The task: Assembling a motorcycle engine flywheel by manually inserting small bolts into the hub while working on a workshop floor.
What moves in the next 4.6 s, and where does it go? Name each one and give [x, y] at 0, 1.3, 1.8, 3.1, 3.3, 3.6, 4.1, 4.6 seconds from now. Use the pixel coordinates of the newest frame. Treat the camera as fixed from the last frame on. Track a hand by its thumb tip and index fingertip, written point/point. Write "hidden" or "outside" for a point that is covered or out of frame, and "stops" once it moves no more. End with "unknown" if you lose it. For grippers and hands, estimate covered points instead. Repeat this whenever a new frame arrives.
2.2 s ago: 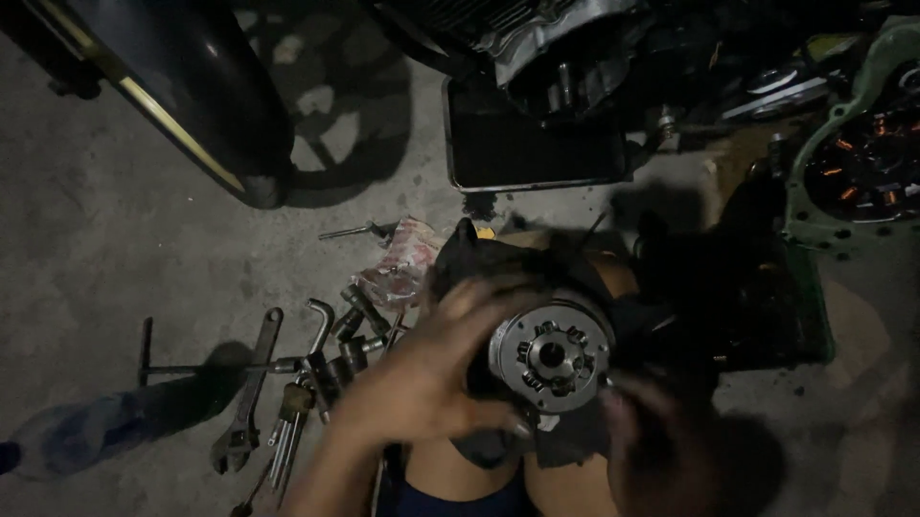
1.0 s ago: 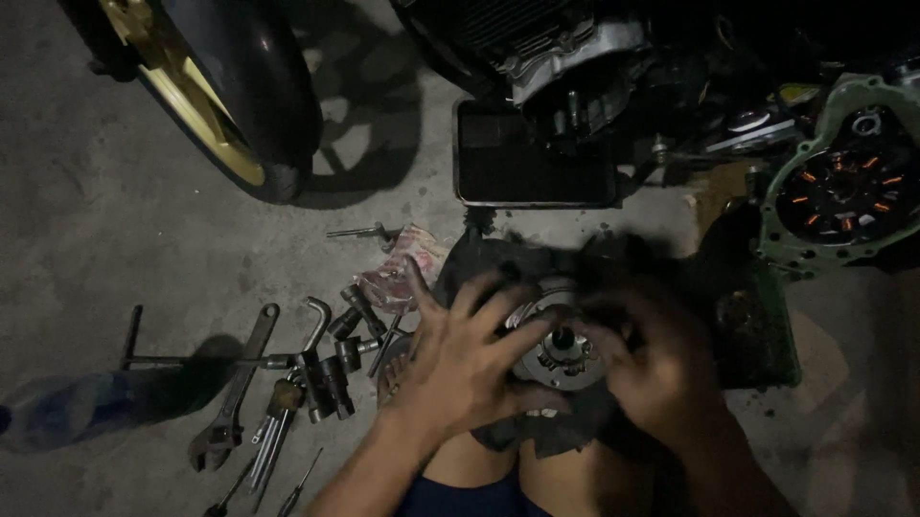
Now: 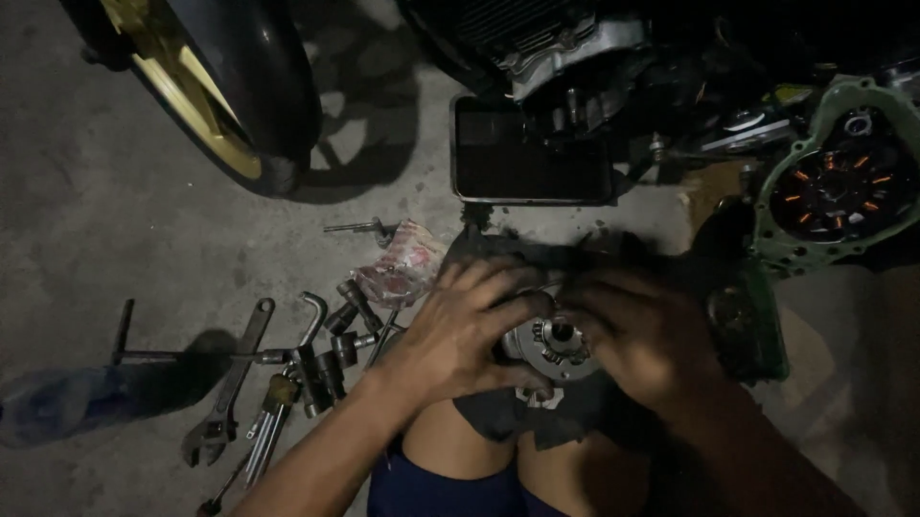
round metal flywheel: [556, 333] [542, 328] [545, 338] [569, 333] [569, 339] [575, 336] [568, 330] [567, 328]
left hand: [543, 396]/[548, 308] [549, 383]/[539, 303] [565, 401]/[540, 300] [569, 403]/[554, 282] [568, 402]/[563, 287] [559, 399]/[572, 284] [560, 390]/[565, 279] [568, 385]/[569, 274]
right hand: [583, 326]/[570, 296] [577, 343]/[564, 320] [566, 344]/[564, 323] [529, 434]/[523, 417] [553, 442]/[553, 426] [626, 383]/[639, 379] [596, 320]/[613, 304] [586, 315]/[592, 295]

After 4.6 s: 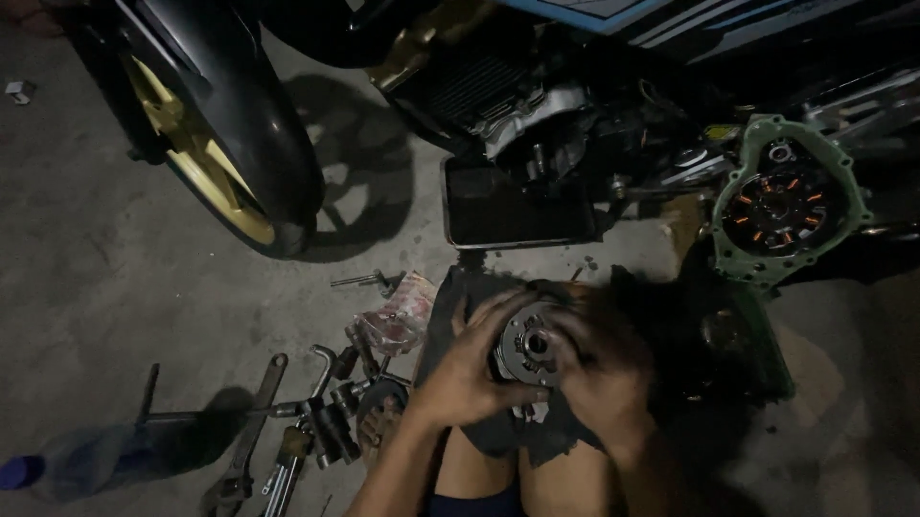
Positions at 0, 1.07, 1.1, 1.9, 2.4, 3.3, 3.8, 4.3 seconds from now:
right hand: [549, 333]/[551, 314] [542, 335]/[542, 311] [543, 334]/[542, 312] [561, 339]/[569, 311] [585, 366]/[596, 360] [552, 332]/[555, 306] [546, 333]/[546, 313] [547, 333]/[551, 316]

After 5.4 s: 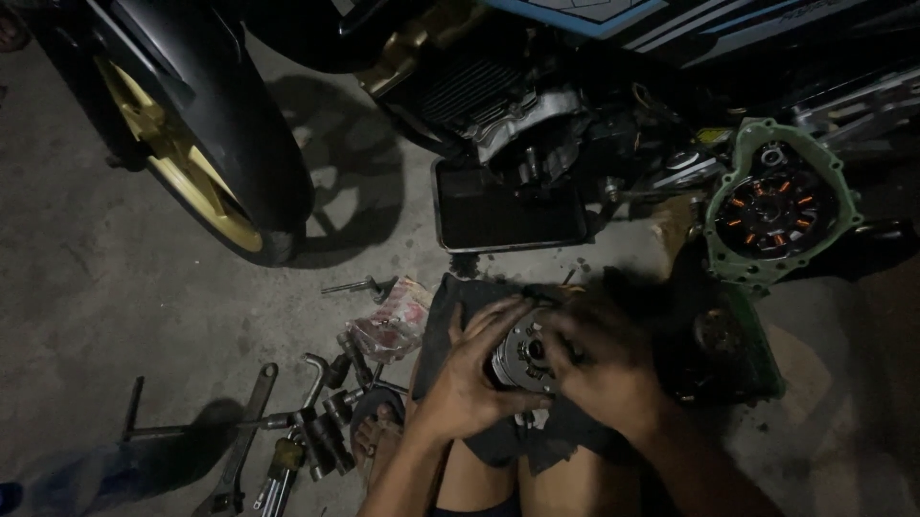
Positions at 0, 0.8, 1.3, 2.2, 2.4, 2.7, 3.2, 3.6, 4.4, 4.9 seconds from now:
right hand: [547, 339]/[542, 319] [552, 338]/[549, 329] [555, 353]/[543, 340] [548, 344]/[540, 325] [549, 344]/[541, 330] [548, 346]/[543, 330] [544, 353]/[539, 336] [545, 354]/[536, 337] [554, 368]/[549, 344] [548, 358]/[541, 337]

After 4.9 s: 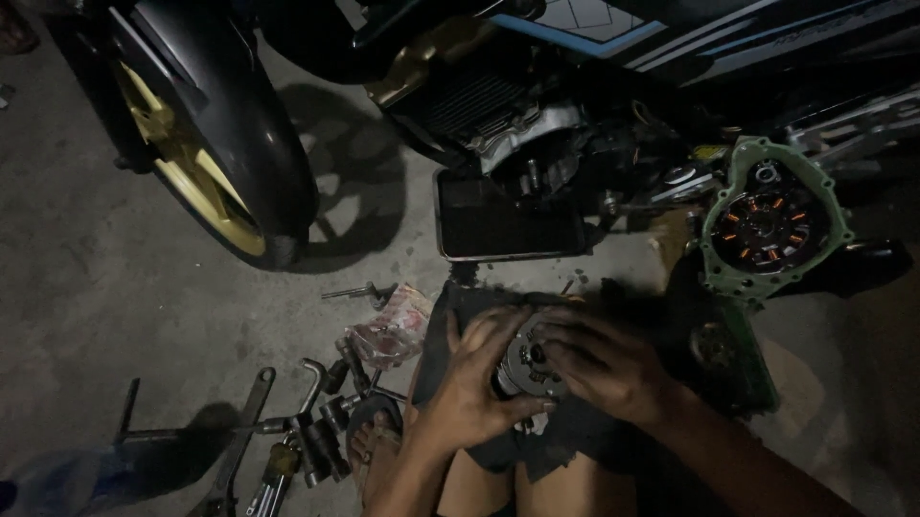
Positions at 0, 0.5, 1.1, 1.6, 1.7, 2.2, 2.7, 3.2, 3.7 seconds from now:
left hand: [552, 412]/[533, 313] [550, 410]/[531, 311] [550, 411]/[529, 316] [550, 412]/[530, 315] [549, 412]/[530, 315] [545, 409]/[525, 310] [541, 406]/[524, 309] [536, 390]/[524, 318] [509, 329]/[515, 318]
right hand: [550, 364]/[544, 343] [550, 355]/[543, 340] [555, 348]/[538, 334] [573, 361]/[544, 330] [565, 357]/[540, 328] [563, 340]/[554, 302] [559, 371]/[566, 313] [558, 362]/[568, 322] [552, 362]/[566, 321]

